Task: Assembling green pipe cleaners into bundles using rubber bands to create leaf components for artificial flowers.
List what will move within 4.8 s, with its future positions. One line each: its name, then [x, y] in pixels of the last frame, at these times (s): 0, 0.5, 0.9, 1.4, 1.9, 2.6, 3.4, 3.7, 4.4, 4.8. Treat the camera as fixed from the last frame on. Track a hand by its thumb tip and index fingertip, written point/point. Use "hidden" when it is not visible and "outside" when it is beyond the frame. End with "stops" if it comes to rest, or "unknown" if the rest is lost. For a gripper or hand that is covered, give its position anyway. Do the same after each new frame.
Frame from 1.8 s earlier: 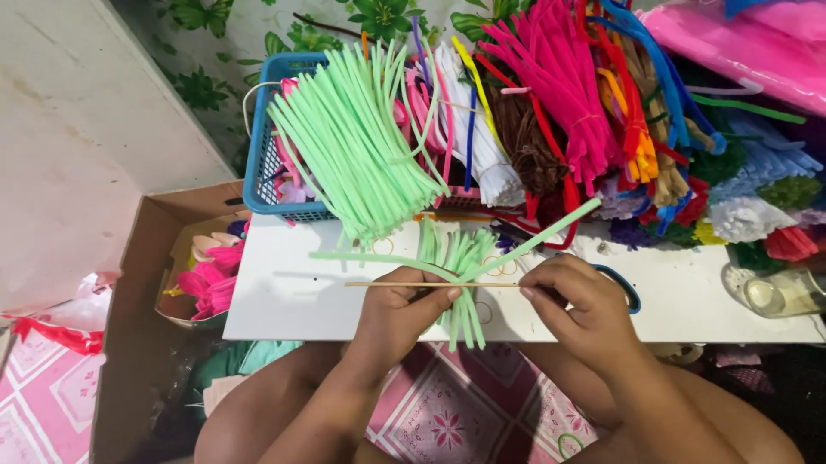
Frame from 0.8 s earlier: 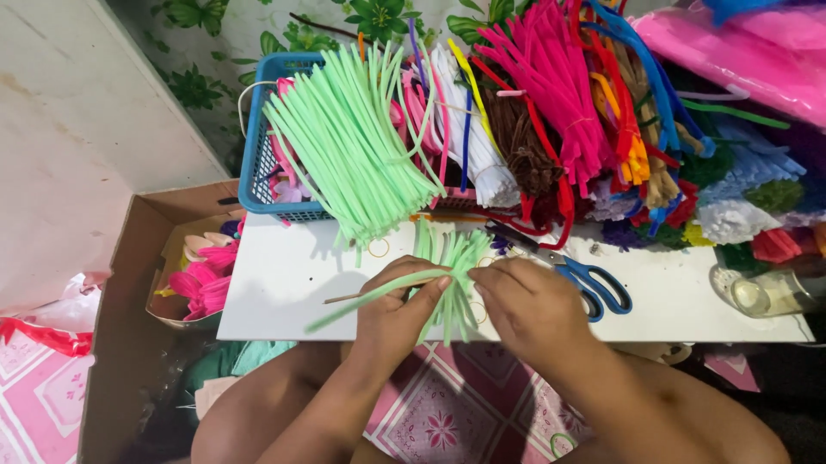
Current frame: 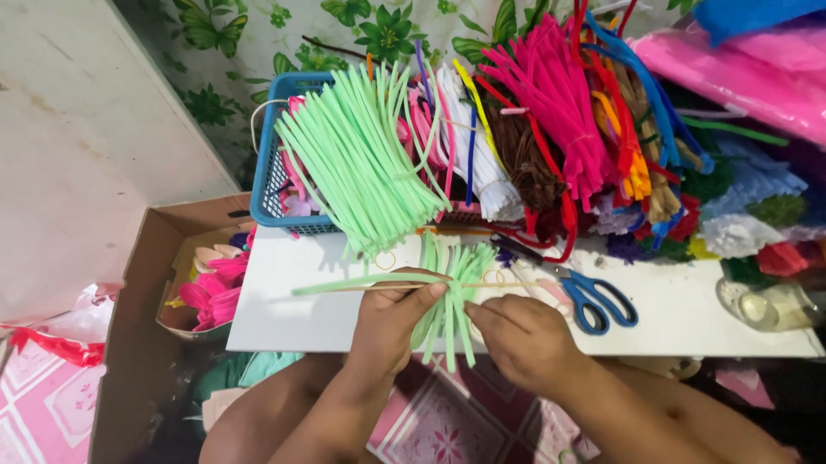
light green pipe cleaner leaf bundle: [453, 296] [444, 300] [442, 316] [431, 308] [423, 293] [441, 325] [438, 296] [432, 296] [444, 294] [452, 291]
thin wooden skewer: [426, 286] [416, 288] [416, 304] [399, 293] [382, 279] [432, 312] [403, 291] [433, 282] [426, 276] [382, 265]
left hand: [437, 294]/[442, 279] [428, 292]/[433, 282] [432, 306]/[429, 310] [425, 293]/[416, 309] [407, 282]/[417, 281] [433, 316]/[432, 320] [418, 289]/[426, 287] [411, 288]/[417, 281] [434, 323]/[432, 309] [434, 294]/[435, 281]
right hand: [483, 327]/[468, 306] [492, 324]/[482, 307] [487, 290]/[491, 289] [492, 296]/[496, 293] [486, 310]/[477, 302] [470, 298]/[472, 301] [460, 292]/[458, 305] [504, 249]/[487, 227] [466, 288]/[454, 275] [476, 288]/[459, 275]

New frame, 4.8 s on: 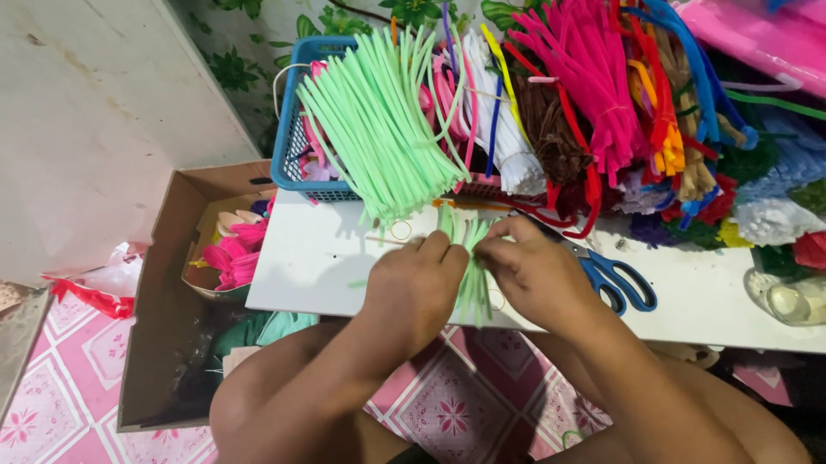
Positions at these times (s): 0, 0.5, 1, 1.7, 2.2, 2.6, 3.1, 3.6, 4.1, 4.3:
light green pipe cleaner leaf bundle: [472, 271] [478, 376] [450, 294] [499, 279] [501, 301] [514, 341] [526, 333] [536, 333] [552, 340] [551, 394]
thin wooden skewer: [403, 241] [432, 381] [420, 266] [459, 247] [430, 275] hidden hidden hidden [493, 305] [512, 372]
left hand: [454, 272]/[456, 258] [440, 351]/[450, 344] [415, 306]/[419, 288] [447, 297]/[464, 269] [474, 307]/[475, 295] [477, 319]/[474, 317] [491, 326]/[494, 326] [506, 336]/[505, 338] [524, 341]/[528, 344] [510, 353]/[509, 365]
right hand: [496, 269]/[480, 255] [487, 362]/[465, 363] [478, 281]/[459, 264] [527, 271]/[510, 263] [525, 283]/[515, 273] [533, 324]/[515, 314] [542, 312]/[528, 299] [553, 317]/[539, 307] [574, 332]/[562, 317] [574, 371]/[548, 365]

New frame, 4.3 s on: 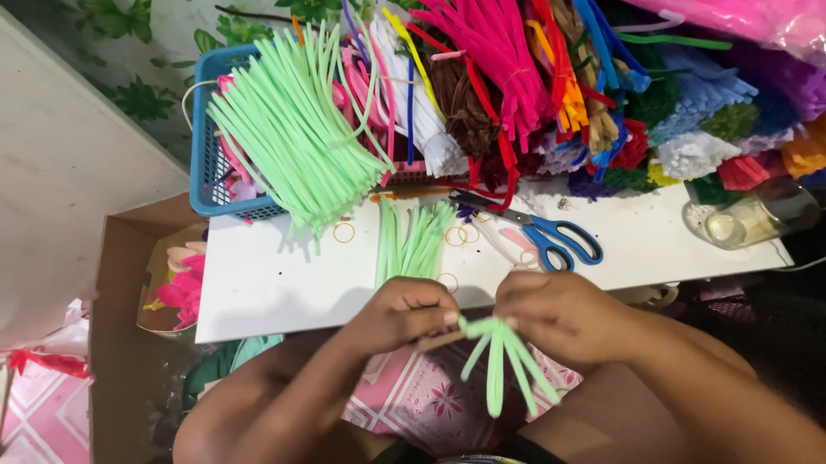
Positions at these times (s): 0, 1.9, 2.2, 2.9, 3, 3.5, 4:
light green pipe cleaner leaf bundle: [497, 348] hidden hidden [406, 290] [416, 278] [433, 222] [322, 92]
thin wooden skewer: [458, 335] hidden hidden hidden [365, 250] [385, 197] [399, 120]
dark blue cloth: hidden hidden hidden hidden hidden [675, 289] [443, 296]
right hand: [513, 322]/[491, 321] [511, 237]/[504, 229] [509, 255]/[500, 246] [513, 272]/[502, 260] [510, 271]/[498, 259] [491, 258]/[475, 236] [456, 305]/[449, 272]

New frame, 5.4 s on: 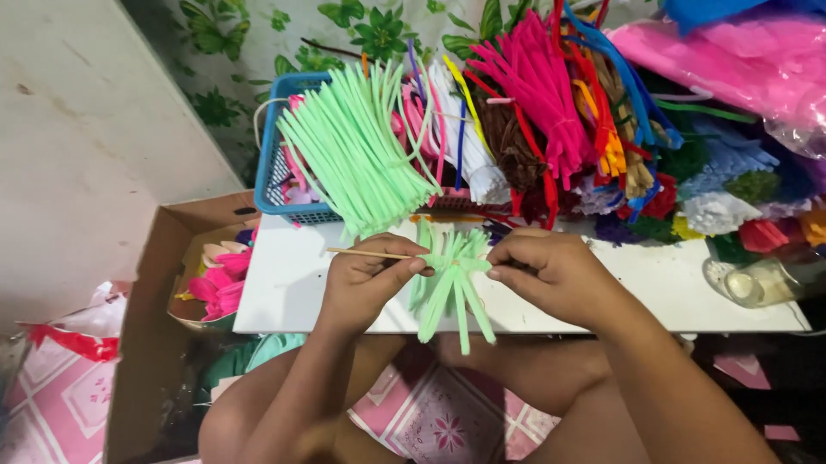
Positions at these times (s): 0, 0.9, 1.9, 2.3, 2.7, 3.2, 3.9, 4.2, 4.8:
light green pipe cleaner leaf bundle: [454, 281] [449, 301] [485, 290] [490, 290] [484, 294] [466, 270] [508, 299] [549, 270] [478, 284]
thin wooden skewer: [407, 256] [436, 278] hidden hidden hidden hidden hidden hidden hidden
left hand: [421, 265]/[422, 257] [447, 287]/[445, 281] [475, 286]/[479, 277] [481, 288]/[489, 286] [471, 292]/[475, 290] [440, 268]/[448, 261] [485, 284]/[483, 279] [448, 288]/[442, 298] [473, 292]/[466, 306]
right hand: [496, 273]/[488, 269] [487, 290]/[485, 287] [484, 296]/[489, 299] [488, 298]/[491, 299] [503, 292]/[504, 286] [557, 283]/[556, 292] [523, 300]/[520, 295] [587, 262]/[582, 260] [488, 276]/[491, 272]

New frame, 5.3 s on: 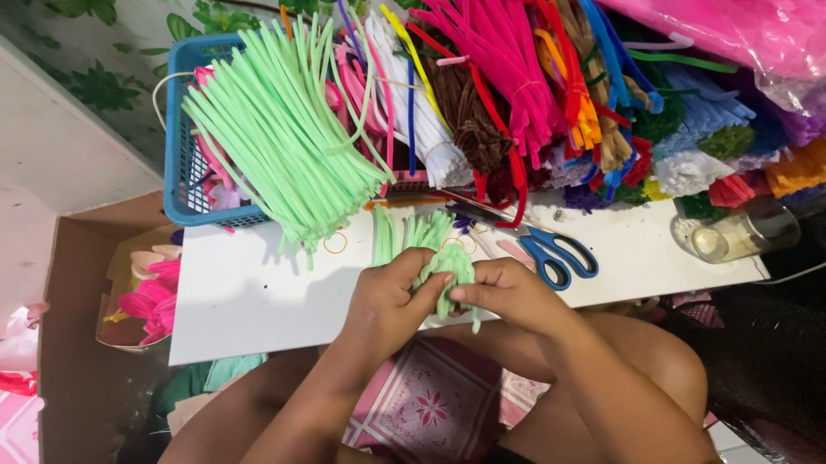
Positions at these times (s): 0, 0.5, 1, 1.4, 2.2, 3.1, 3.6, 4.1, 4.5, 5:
light green pipe cleaner leaf bundle: [450, 273] [452, 270] [455, 263] [454, 276] [449, 277] [449, 302] [445, 315] [442, 325] [429, 365] [429, 375]
left hand: [444, 278]/[440, 270] [438, 297]/[436, 299] [447, 296]/[438, 271] [432, 289]/[432, 285] [435, 281]/[421, 292] [454, 326]/[473, 259] [432, 313]/[431, 308] [447, 337]/[432, 346] [453, 353]/[469, 360] [449, 361]/[470, 371]
right hand: [450, 293]/[460, 307] [471, 278]/[475, 293] [464, 277]/[469, 290] [467, 285]/[473, 299] [437, 317]/[421, 300] [446, 340]/[448, 372] [467, 308]/[466, 297] [473, 313]/[448, 285] [485, 347]/[439, 318] [477, 359]/[444, 332]

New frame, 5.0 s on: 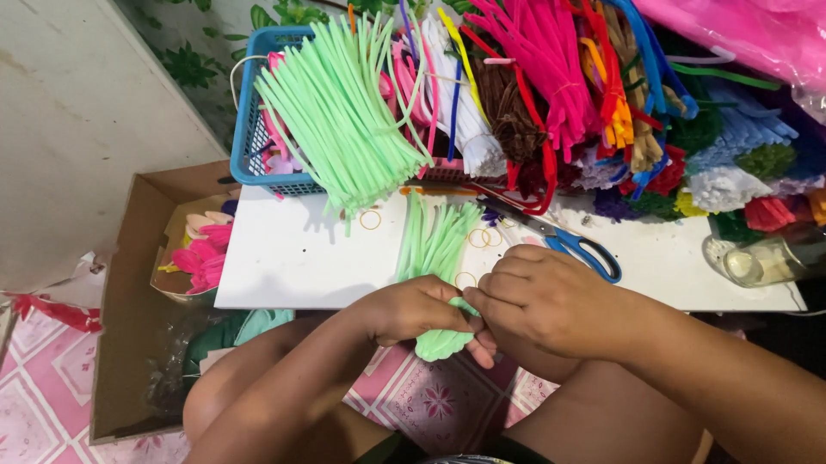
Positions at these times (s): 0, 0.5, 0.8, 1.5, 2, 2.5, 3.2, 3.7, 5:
light green pipe cleaner leaf bundle: [444, 335] [443, 319] [444, 320] [441, 308] [436, 316] [498, 316] [485, 297] hidden [483, 243]
left hand: [464, 329]/[482, 342] [468, 292]/[447, 311] [471, 297]/[449, 313] [471, 286]/[478, 295] [464, 288]/[472, 296] [491, 339]/[461, 348] [477, 315]/[469, 311] [460, 281]/[451, 285] [464, 287]/[451, 240]
right hand: [490, 322]/[463, 294] [487, 306]/[475, 289] [489, 300]/[479, 289] [521, 260]/[513, 252] [524, 281]/[514, 272] [488, 279]/[484, 271] [481, 273]/[490, 275] [474, 262]/[492, 263] [482, 290]/[493, 292]

